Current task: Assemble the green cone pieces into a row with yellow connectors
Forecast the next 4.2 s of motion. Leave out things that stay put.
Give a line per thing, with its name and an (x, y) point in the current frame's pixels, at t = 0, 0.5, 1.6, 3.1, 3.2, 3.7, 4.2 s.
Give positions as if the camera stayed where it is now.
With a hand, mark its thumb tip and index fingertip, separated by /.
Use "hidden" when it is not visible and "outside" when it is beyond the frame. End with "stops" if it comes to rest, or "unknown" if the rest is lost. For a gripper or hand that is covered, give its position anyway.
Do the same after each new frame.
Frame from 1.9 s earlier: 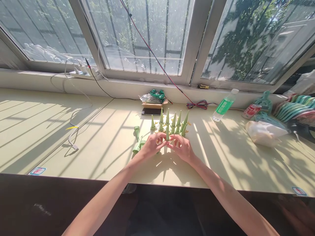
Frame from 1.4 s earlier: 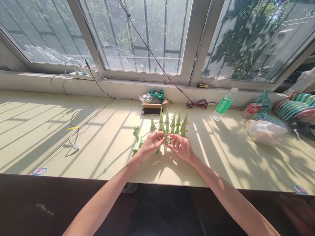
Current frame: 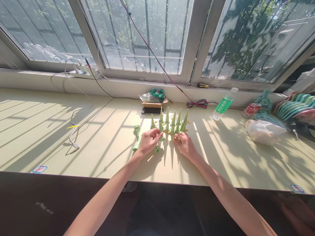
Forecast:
green cone piece: (161, 134) (162, 134) (163, 133) (166, 134) (166, 134) (164, 135) (167, 138)
left hand: (164, 134)/(161, 135) (165, 134)/(162, 136) (165, 136)/(165, 135) (166, 139)/(167, 138) (166, 138)/(166, 137) (167, 137)/(165, 137) (168, 141)/(167, 140)
right hand: (175, 140)/(173, 139) (176, 137)/(173, 139) (175, 136)/(171, 137) (173, 138)/(170, 139) (173, 137)/(170, 138) (170, 141)/(169, 138) (172, 138)/(173, 146)

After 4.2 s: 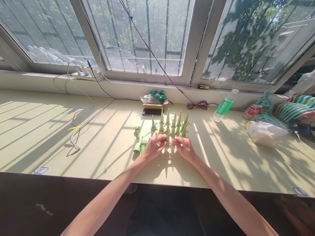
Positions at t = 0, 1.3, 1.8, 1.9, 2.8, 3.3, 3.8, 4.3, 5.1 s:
left hand: (168, 142)/(168, 142) (168, 142)/(169, 139) (168, 142)/(169, 140) (168, 141)/(169, 137) (169, 140)/(167, 140) (170, 141)/(168, 137) (166, 136)/(168, 149) (170, 142)/(168, 145) (170, 142)/(169, 138)
right hand: (173, 139)/(173, 148) (173, 141)/(172, 144) (173, 140)/(175, 148) (174, 139)/(176, 146) (176, 138)/(177, 146) (176, 138)/(177, 145) (175, 140)/(173, 144) (176, 139)/(178, 146) (178, 137)/(178, 143)

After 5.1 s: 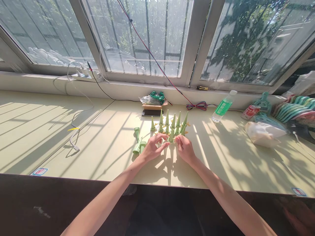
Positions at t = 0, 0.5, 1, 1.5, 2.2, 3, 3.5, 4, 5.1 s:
green cone piece: (171, 138) (169, 140) (169, 141) (171, 137) (170, 143) (170, 142) (171, 140) stops
left hand: (169, 143)/(168, 139) (168, 139)/(166, 149) (170, 147)/(170, 140) (165, 138)/(167, 145) (168, 143)/(168, 143) (166, 146)/(175, 138) (167, 139)/(167, 144) (169, 143)/(167, 143) (168, 143)/(171, 133)

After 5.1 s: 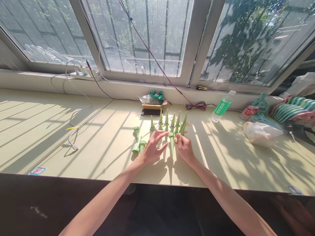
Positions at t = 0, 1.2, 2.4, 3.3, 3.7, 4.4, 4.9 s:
green cone piece: (172, 142) (167, 143) (166, 140) (165, 142) (165, 142) (165, 142) (165, 139)
left hand: (167, 143)/(170, 132) (171, 147)/(172, 145) (168, 143)/(166, 140) (158, 136)/(161, 138) (158, 135)/(160, 137) (168, 141)/(164, 136) (165, 143)/(165, 142)
right hand: (178, 135)/(178, 145) (171, 140)/(173, 149) (181, 134)/(181, 140) (171, 138)/(168, 135) (172, 139)/(170, 141) (176, 138)/(175, 139) (175, 138)/(174, 138)

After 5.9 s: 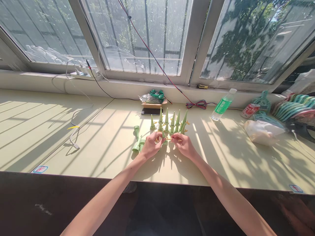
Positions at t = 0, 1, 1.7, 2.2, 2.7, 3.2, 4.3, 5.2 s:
right hand: (172, 139)/(171, 139) (172, 138)/(175, 146) (172, 139)/(173, 144) (171, 139)/(171, 138) (173, 138)/(175, 147) (172, 140)/(171, 141) (171, 140)/(174, 146) (171, 141)/(171, 142)

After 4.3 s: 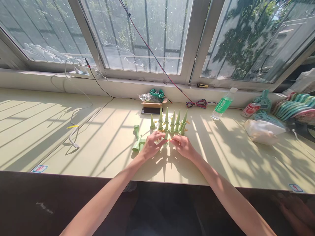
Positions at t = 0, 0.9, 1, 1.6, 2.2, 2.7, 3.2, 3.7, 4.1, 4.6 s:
green cone piece: (166, 137) (165, 136) (165, 137) (166, 138) (166, 139) (150, 128) (151, 124) (144, 105) (150, 109) (151, 112)
small yellow connector: (169, 140) (169, 139) (169, 139) (169, 141) (169, 141) (155, 131) (154, 129) (149, 107) (154, 111) (154, 115)
left hand: (166, 140)/(167, 138) (166, 142)/(165, 139) (166, 142)/(166, 139) (168, 142)/(167, 141) (167, 141)/(169, 139) (156, 131)/(153, 131) (155, 128)/(151, 128) (150, 109)/(146, 110) (155, 112)/(151, 114) (154, 116)/(150, 118)

